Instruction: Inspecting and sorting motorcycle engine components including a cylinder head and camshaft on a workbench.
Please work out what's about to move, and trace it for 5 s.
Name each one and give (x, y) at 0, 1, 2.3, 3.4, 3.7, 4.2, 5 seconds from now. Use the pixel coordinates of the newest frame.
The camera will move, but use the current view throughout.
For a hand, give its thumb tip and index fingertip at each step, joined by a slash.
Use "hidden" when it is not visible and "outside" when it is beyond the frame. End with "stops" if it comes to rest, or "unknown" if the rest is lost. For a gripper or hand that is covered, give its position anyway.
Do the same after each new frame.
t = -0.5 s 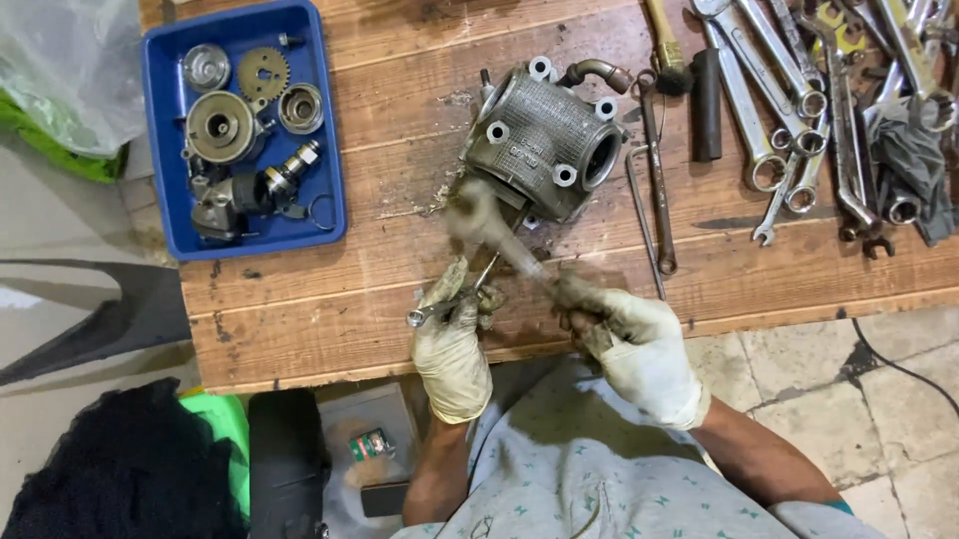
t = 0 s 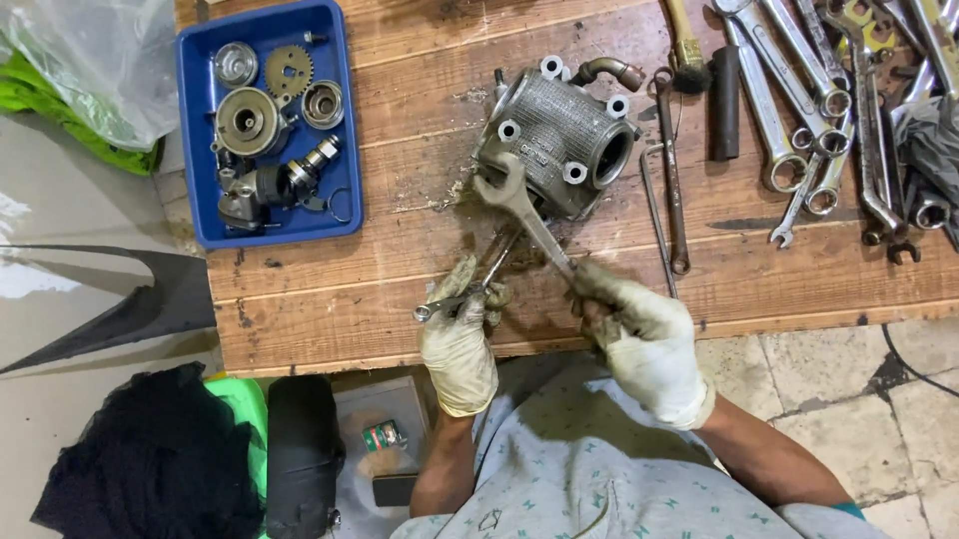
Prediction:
large combination wrench: (548, 244) (745, 179) (739, 203) stops
small silver wrench: (453, 301) (431, 307) (560, 257) (585, 232) stops
long dark bolt: (498, 259) (489, 252) (678, 244) (641, 311) (632, 300) (591, 279) (584, 269)
left hand: (476, 280)/(465, 267) (461, 299)/(453, 291) (566, 289)/(548, 278) (653, 258)/(651, 240) (636, 242)/(630, 232) (577, 223)/(570, 222) (551, 222)/(545, 214)
right hand: (576, 316)/(556, 295) (767, 254)/(772, 220) (646, 268)/(665, 254) (631, 331)/(627, 325) (634, 329)/(630, 328) (612, 331)/(609, 322) (641, 314)/(643, 287)

